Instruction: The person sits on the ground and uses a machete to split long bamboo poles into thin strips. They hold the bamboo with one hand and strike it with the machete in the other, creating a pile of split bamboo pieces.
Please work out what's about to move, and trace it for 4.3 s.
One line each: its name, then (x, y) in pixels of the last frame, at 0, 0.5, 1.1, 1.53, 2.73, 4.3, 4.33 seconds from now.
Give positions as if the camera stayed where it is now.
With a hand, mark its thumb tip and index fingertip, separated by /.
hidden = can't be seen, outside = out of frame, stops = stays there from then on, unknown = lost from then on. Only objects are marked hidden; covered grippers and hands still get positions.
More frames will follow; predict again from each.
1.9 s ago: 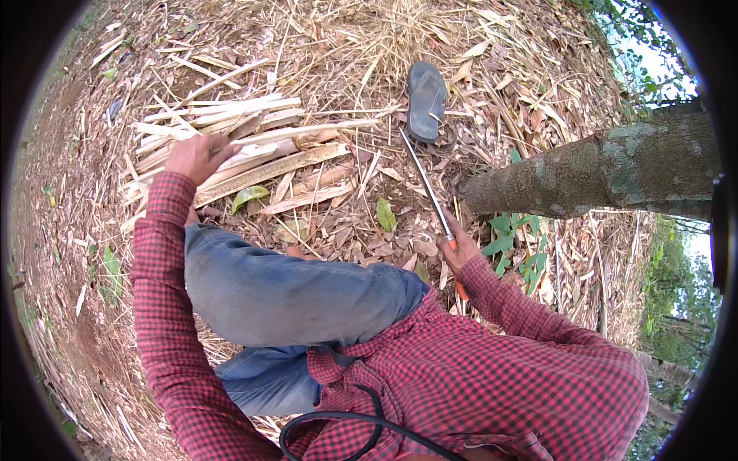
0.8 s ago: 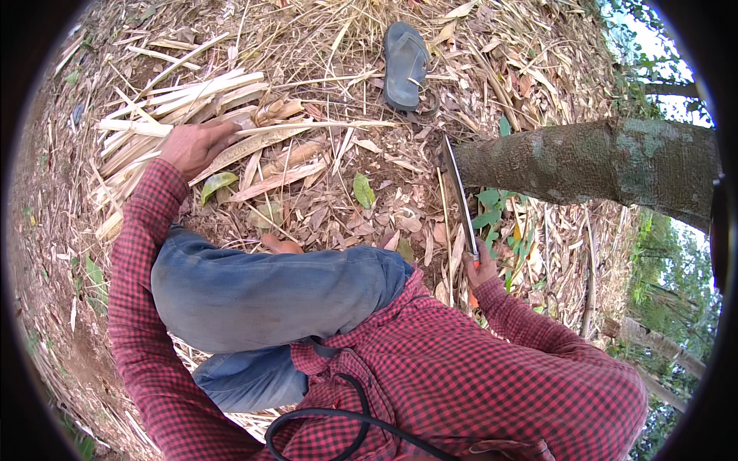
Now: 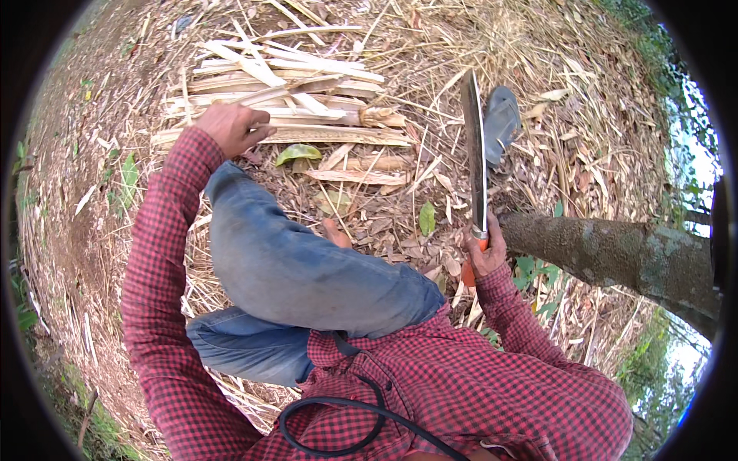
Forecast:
machete with orange handle: (477, 179) (496, 264) (477, 204) (429, 191) hidden (82, 328) (82, 327)
thin pale bamboo strip: (271, 97) (415, 144) (345, 83) (135, 234) hidden hidden hidden
flat bamboo strip: (186, 98) (186, 98) (186, 98) (186, 98) (185, 149) (152, 243) (152, 243)
left hand: (267, 130)/(262, 125) (386, 127)/(387, 125) (306, 107)/(303, 113) (142, 223)/(146, 213) (208, 192)/(198, 193) (151, 267)/(155, 255) (151, 267)/(155, 255)
right hand: (468, 238)/(479, 211) (484, 306)/(503, 282) (468, 266)/(487, 238) (239, 151)/(243, 129) (404, 190)/(409, 178) (137, 338)/(109, 311) (137, 338)/(111, 309)

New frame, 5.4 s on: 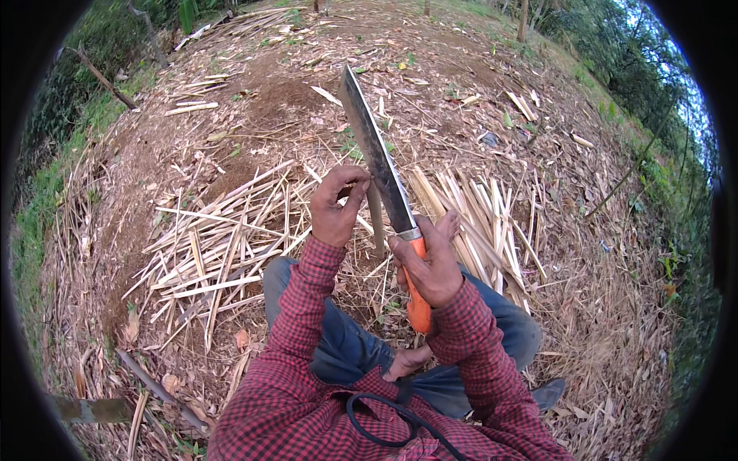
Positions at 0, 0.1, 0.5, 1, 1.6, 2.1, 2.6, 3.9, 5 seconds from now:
machete with orange handle: (390, 194) (387, 183) (392, 177) (393, 177) (400, 189) (388, 227) (380, 211) (379, 257) (389, 275)
flat bamboo strip: (375, 213) (379, 212) (384, 212) (389, 213) (393, 219) (390, 198) (386, 194) (339, 208) (327, 193)
left hand: (367, 185)/(365, 176) (369, 184)/(368, 176) (378, 185)/(378, 175) (375, 111)/(368, 92) (442, 126)/(458, 100) (373, 169)/(386, 164) (374, 189)/(370, 186) (310, 177)/(311, 180) (343, 218)/(341, 213)
right hand: (392, 244)/(404, 227) (393, 246)/(411, 221) (401, 245)/(417, 220) (400, 249)/(417, 227) (404, 265)/(421, 248) (392, 272)/(405, 251) (385, 269)/(392, 249) (378, 280)/(378, 279) (386, 296)/(389, 291)

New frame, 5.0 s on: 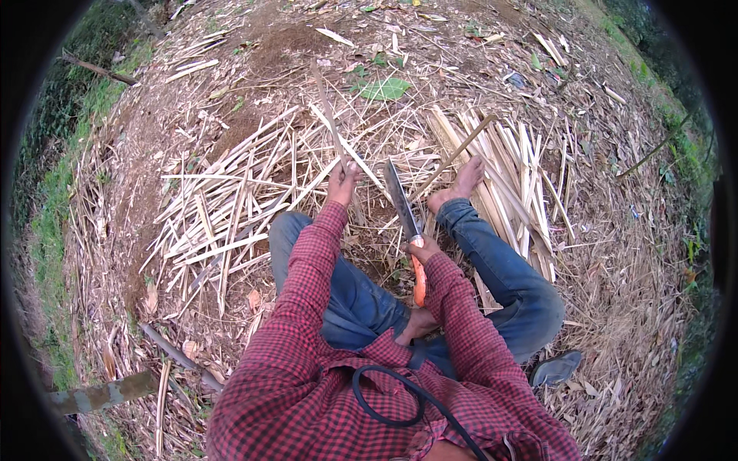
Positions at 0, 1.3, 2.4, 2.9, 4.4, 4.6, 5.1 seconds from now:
machete with orange handle: (407, 225) (321, 186) (346, 160) (331, 222) (427, 159) (425, 151) (391, 158)
flat bamboo strip: (336, 138) (313, 150) (316, 177) (322, 188) (320, 137) (335, 174) (386, 220)
left hand: (354, 164)/(352, 159) (309, 197)/(315, 202) (308, 226)/(318, 212) (316, 240)/(322, 239) (371, 186)/(366, 175) (360, 220)/(351, 197) (331, 251)/(334, 264)
right hand: (403, 248)/(408, 242) (388, 195)/(384, 175) (414, 198)/(418, 176) (397, 211)/(391, 201) (403, 219)/(422, 210) (430, 219)/(450, 207) (442, 218)/(453, 195)

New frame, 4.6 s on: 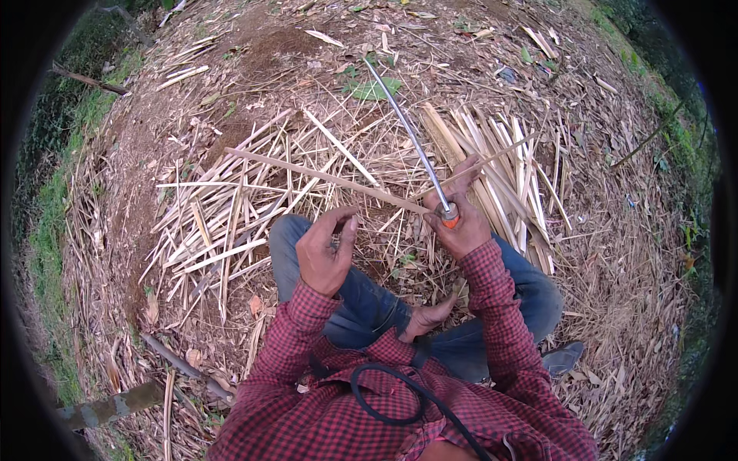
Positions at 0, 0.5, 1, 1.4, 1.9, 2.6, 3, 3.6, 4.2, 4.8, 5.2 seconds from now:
machete with orange handle: (417, 150) (384, 159) (371, 231) (383, 195) (381, 207) (365, 238) (391, 168) (413, 151) (437, 149) (452, 151) (394, 215)
flat bamboo strip: (329, 177) (382, 220) (365, 206) (353, 210) (360, 208) (347, 220) (339, 233) (348, 249) (308, 149) (393, 221) (412, 193)
left hand: (357, 222)/(346, 199) (328, 254)/(332, 267) (336, 261)/(331, 265) (324, 267)/(319, 275) (331, 271)/(335, 291) (328, 265)/(342, 277) (324, 267)/(332, 284) (330, 278)/(339, 296) (361, 181)/(373, 173) (340, 227)/(328, 227) (363, 232)/(354, 240)
right hand: (426, 218)/(445, 204) (438, 216)/(448, 192) (428, 254)/(427, 236) (445, 211)/(448, 194) (446, 219)/(448, 203) (432, 251)/(430, 231) (455, 206)/(453, 185) (474, 185)/(478, 164) (419, 217)/(435, 210) (475, 217)/(493, 203) (446, 262)/(451, 239)

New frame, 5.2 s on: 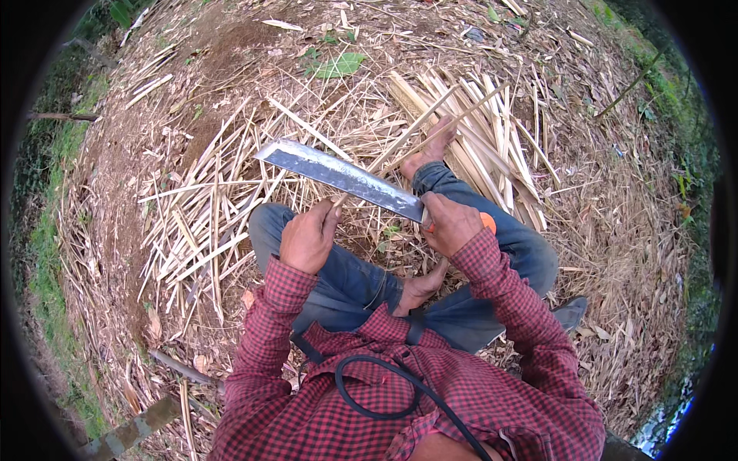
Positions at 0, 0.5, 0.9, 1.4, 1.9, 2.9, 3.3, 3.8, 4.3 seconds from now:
machete with orange handle: (367, 187) (425, 130) (529, 122) (547, 182) (489, 128) (505, 65) (372, 175) (365, 173) (468, 104)
flat bamboo strip: (381, 161) (371, 184) (189, 236) hidden hidden hidden hidden hidden hidden
split bamboo strip: (441, 130) (441, 130) (441, 130) (457, 125) (427, 108) (383, 161) (370, 140) (353, 129) (362, 155)
left hand: (335, 209)/(328, 218) (328, 239)/(320, 245) (204, 241)/(189, 235) (425, 150)/(420, 144) (406, 122)/(417, 131) (359, 222)/(380, 220) (374, 191)/(385, 189) (362, 186)/(373, 180) (345, 226)/(362, 208)
right hand: (429, 228)/(430, 203) (473, 182)/(476, 164) (513, 173)/(519, 169) (507, 230)/(515, 227) (493, 204)/(506, 196) (521, 129)/(529, 115) (443, 208)/(443, 184) (439, 180)/(429, 161) (496, 153)/(503, 141)

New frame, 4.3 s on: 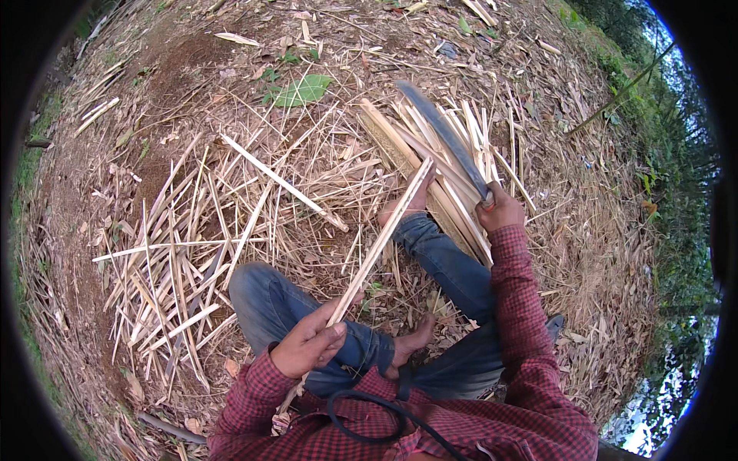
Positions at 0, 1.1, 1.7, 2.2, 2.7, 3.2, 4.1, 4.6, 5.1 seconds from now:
machete with orange handle: (455, 148) (444, 248) (430, 271) (463, 239) (599, 212) (505, 229) (438, 246) (395, 297) (490, 198)
split bamboo strip: (367, 267) (554, 401) (579, 390) (549, 416) (481, 432) (488, 300) (503, 327) (523, 347) (496, 374)
left hand: (343, 327)/(354, 296) (396, 375)/(404, 348) (397, 350)/(411, 339) (373, 389)/(386, 375) (296, 386)/(308, 374) (440, 294)/(443, 274) (370, 316)/(372, 328) (393, 333)/(394, 347) (376, 373)/(375, 385)
right hand: (485, 204)/(491, 190) (502, 280)/(510, 269) (484, 311)/(498, 297) (516, 282)/(524, 268) (567, 253)/(571, 251) (476, 304)/(490, 296) (482, 306)/(490, 289) (457, 314)/(461, 303) (514, 257)/(523, 241)

